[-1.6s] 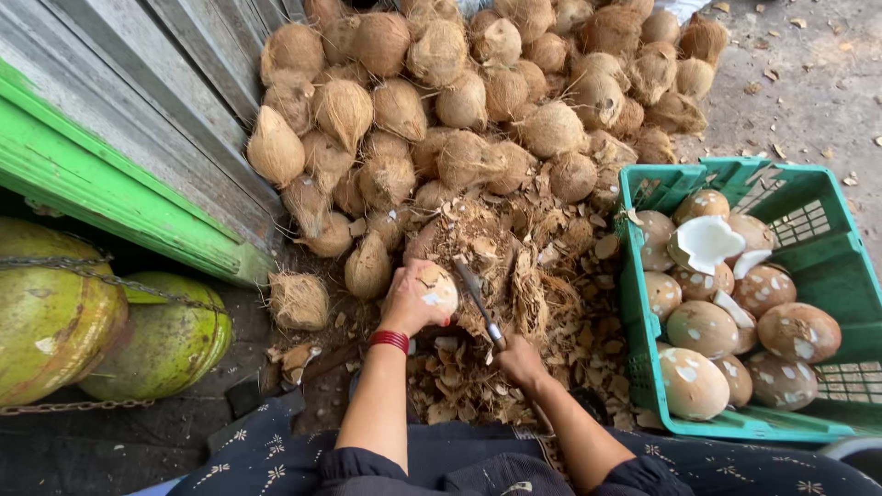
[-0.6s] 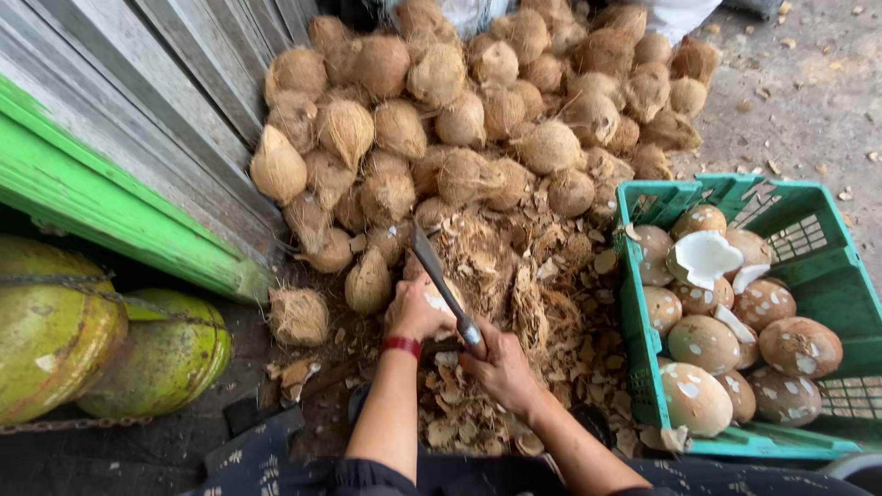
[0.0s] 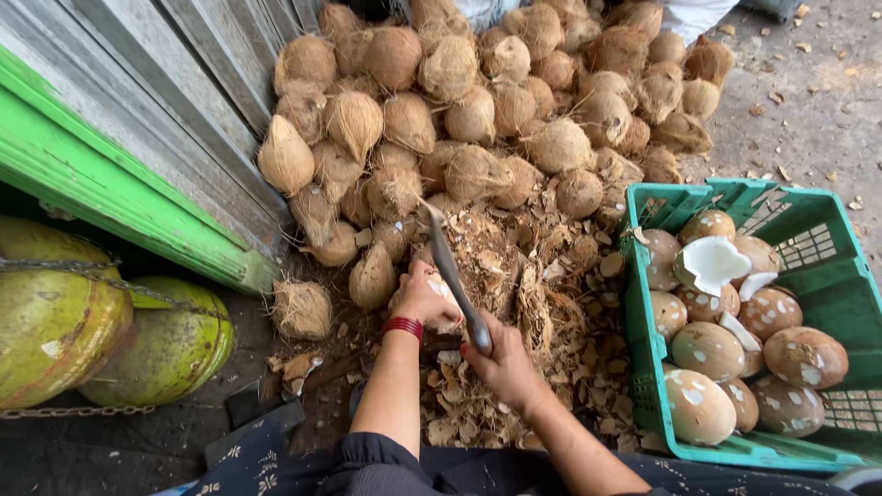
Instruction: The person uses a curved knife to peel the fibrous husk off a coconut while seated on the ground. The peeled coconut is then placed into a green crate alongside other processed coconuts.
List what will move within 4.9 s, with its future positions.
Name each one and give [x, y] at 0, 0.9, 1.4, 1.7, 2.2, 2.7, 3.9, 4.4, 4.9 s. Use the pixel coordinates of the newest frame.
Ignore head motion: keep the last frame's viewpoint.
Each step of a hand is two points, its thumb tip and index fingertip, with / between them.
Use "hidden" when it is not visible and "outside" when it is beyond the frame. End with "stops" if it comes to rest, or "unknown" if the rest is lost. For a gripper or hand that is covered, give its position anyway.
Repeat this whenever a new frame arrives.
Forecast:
wooden-handled cleaver knife: [462, 296] [472, 305] [485, 311] [493, 307] [488, 322] [489, 322] [494, 329] [500, 318] [474, 317]
pale shelled coconut: [437, 295] [437, 297] [440, 296] [440, 297] [438, 297] [448, 292] [440, 309] [416, 326] [439, 308]
left hand: [454, 320]/[429, 273] [452, 316]/[429, 272] [461, 310]/[431, 261] [455, 315]/[428, 270] [457, 327]/[424, 278] [465, 330]/[449, 273] [455, 339]/[439, 285] [427, 331]/[384, 312] [462, 328]/[412, 281]
right hand: [473, 351]/[474, 345] [482, 356]/[486, 348] [480, 361]/[486, 352] [482, 348]/[489, 348] [485, 374]/[490, 360] [481, 374]/[484, 364] [493, 377]/[497, 360] [498, 359]/[500, 351] [481, 367]/[484, 359]

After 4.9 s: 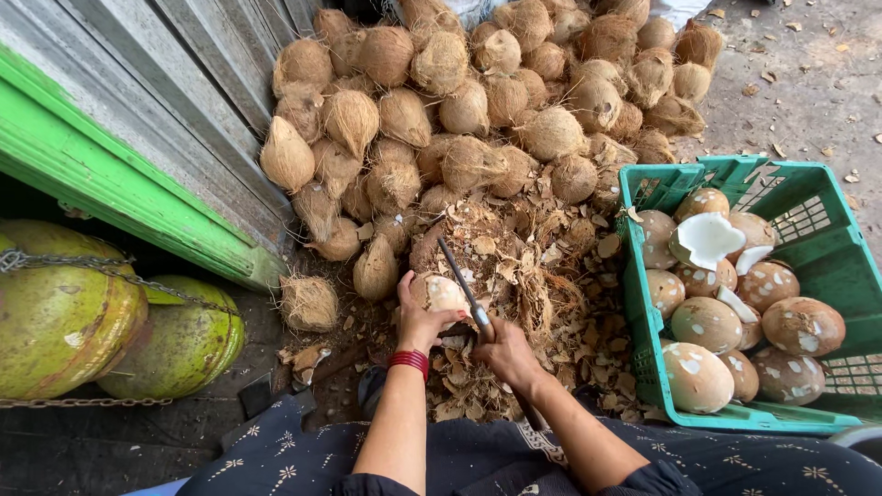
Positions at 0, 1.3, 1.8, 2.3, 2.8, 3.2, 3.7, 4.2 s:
wooden-handled cleaver knife: [474, 306] [493, 317] [511, 309] [488, 318] [466, 285] [498, 301] [487, 320] [489, 315]
left hand: [462, 316]/[413, 272] [465, 319]/[437, 276] [444, 318]/[402, 279] [463, 311]/[424, 270] [473, 316]/[446, 268] [465, 322]/[441, 269] [473, 315]/[453, 273] [465, 318]/[443, 268]
right hand: [481, 354]/[484, 347] [502, 360]/[499, 350] [515, 353]/[520, 343] [499, 362]/[499, 351] [486, 346]/[489, 341] [503, 347]/[502, 344] [483, 356]/[486, 348] [491, 353]/[487, 350]

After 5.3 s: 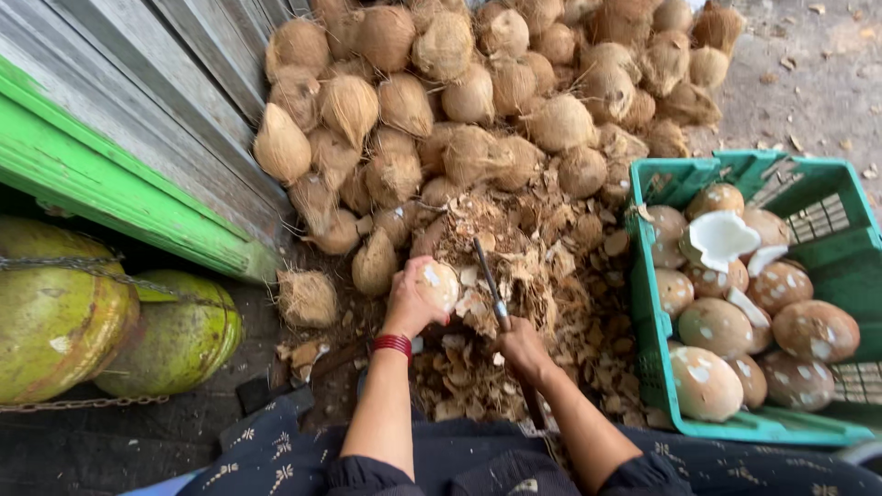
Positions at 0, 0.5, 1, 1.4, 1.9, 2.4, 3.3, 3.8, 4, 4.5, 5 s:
wooden-handled cleaver knife: [496, 300] [482, 321] [495, 292] [476, 306] [477, 313] [487, 328] [501, 296] [480, 304] [493, 322] [487, 336] [482, 300]
pale shelled coconut: [433, 287] [439, 297] [438, 301] [433, 305] [434, 292] [447, 293] [452, 293] [449, 292] [439, 294] [436, 312] [441, 299]
left hand: [457, 329]/[439, 269] [455, 325]/[437, 273] [454, 329]/[426, 276] [456, 330]/[428, 270] [454, 322]/[430, 267] [473, 322]/[444, 267] [470, 323]/[455, 268] [471, 326]/[451, 275] [463, 314]/[424, 270] [462, 333]/[418, 277] [467, 321]/[425, 282]
right hand: [495, 356]/[503, 350] [474, 364]/[483, 357] [482, 354]/[487, 348] [479, 362]/[488, 353] [471, 358]/[479, 353] [471, 369]/[480, 364] [498, 350]/[504, 344] [491, 363]/[491, 359] [489, 375]/[493, 366] [488, 379]/[494, 367] [476, 358]/[486, 351]

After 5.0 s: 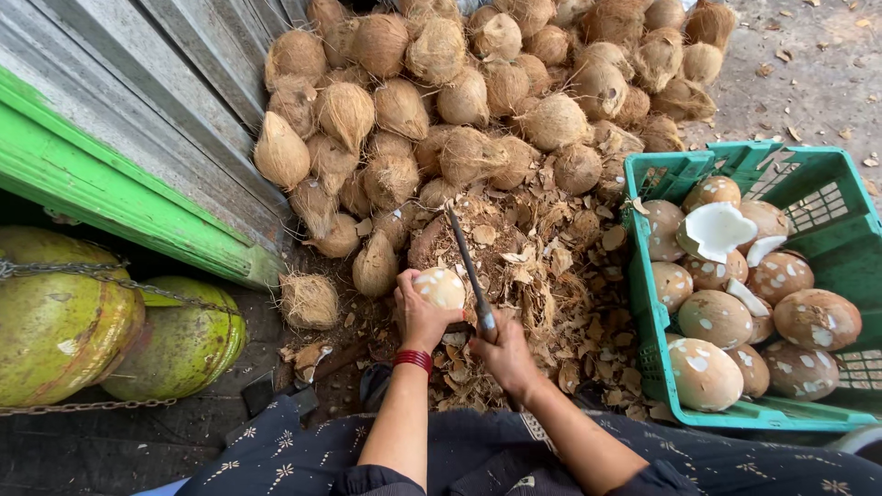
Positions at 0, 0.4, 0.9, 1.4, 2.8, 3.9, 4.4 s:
wooden-handled cleaver knife: [478, 292] [471, 311] [478, 315] [487, 310] [485, 306] [490, 277] [485, 279]
pale shelled coconut: [438, 292] [431, 295] [424, 293] [426, 299] [411, 303] [776, 338] [858, 398]
left hand: [464, 313]/[422, 276] [460, 321]/[419, 270] [453, 313]/[419, 269] [452, 318]/[417, 270] [431, 330]/[404, 279] [469, 305]/[451, 266] [418, 320]/[397, 299]
right hand: [474, 349]/[483, 341] [477, 361]/[482, 353] [480, 365]/[485, 352] [493, 353]/[495, 346] [502, 346]/[504, 342] [810, 362]/[769, 313] [493, 348]/[482, 301]

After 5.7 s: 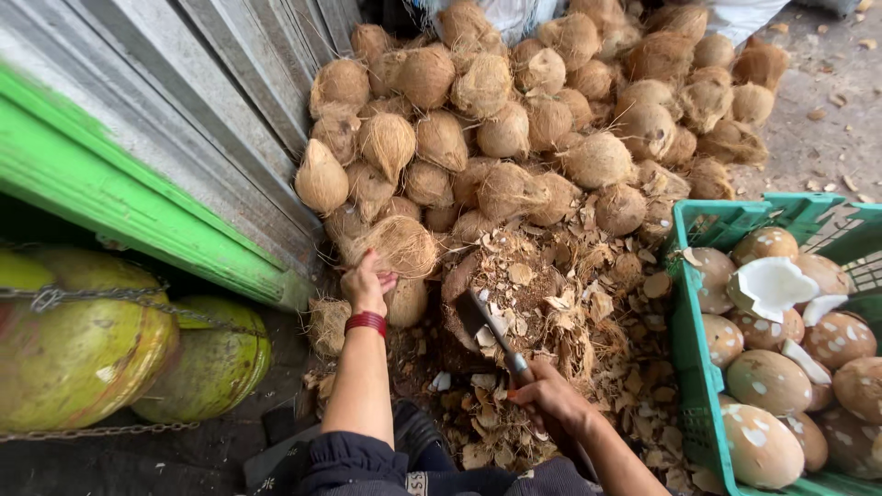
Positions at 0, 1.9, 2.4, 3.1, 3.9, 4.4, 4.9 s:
wooden-handled cleaver knife: [507, 350] [490, 322] [579, 262] [497, 289] [683, 200] [483, 319] [474, 312]
brown fibrous coconut: [400, 248] [450, 297] [446, 301] [434, 289] [446, 281] [440, 295] [441, 286]
left hand: [373, 254]/[379, 256] [465, 329]/[448, 278] [465, 306]/[427, 274] [445, 283]/[401, 272] [462, 311]/[432, 264] [450, 301]/[410, 272] [448, 323]/[424, 261]
right hand: [514, 395]/[517, 392] [492, 354]/[491, 353] [510, 309]/[514, 304] [497, 334]/[495, 332] [529, 275]/[534, 270] [493, 361]/[490, 355] [486, 342]/[481, 339]

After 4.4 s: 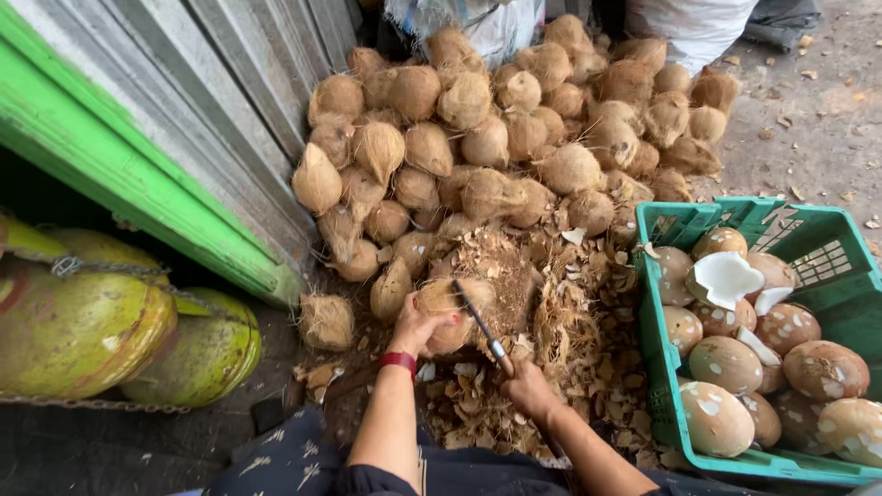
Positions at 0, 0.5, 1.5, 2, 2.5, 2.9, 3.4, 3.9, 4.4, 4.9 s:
wooden-handled cleaver knife: [491, 340] [481, 333] [495, 318] [491, 333] [481, 346] [495, 324] [484, 342] [479, 338] [481, 334] [501, 337]
left hand: [456, 320]/[414, 288] [453, 341]/[429, 278] [452, 326]/[408, 289] [464, 353]/[427, 292] [466, 354]/[432, 292] [462, 352]/[436, 288] [464, 345]/[437, 284] [466, 346]/[442, 283] stops
right hand: [500, 384]/[497, 377] [492, 363]/[488, 359] [498, 359]/[499, 353] [489, 388]/[492, 380] [491, 393]/[491, 392] [485, 381]/[488, 381] [488, 376]/[485, 375] [494, 380]/[489, 366] [491, 386]/[491, 378] [508, 386]/[501, 380]

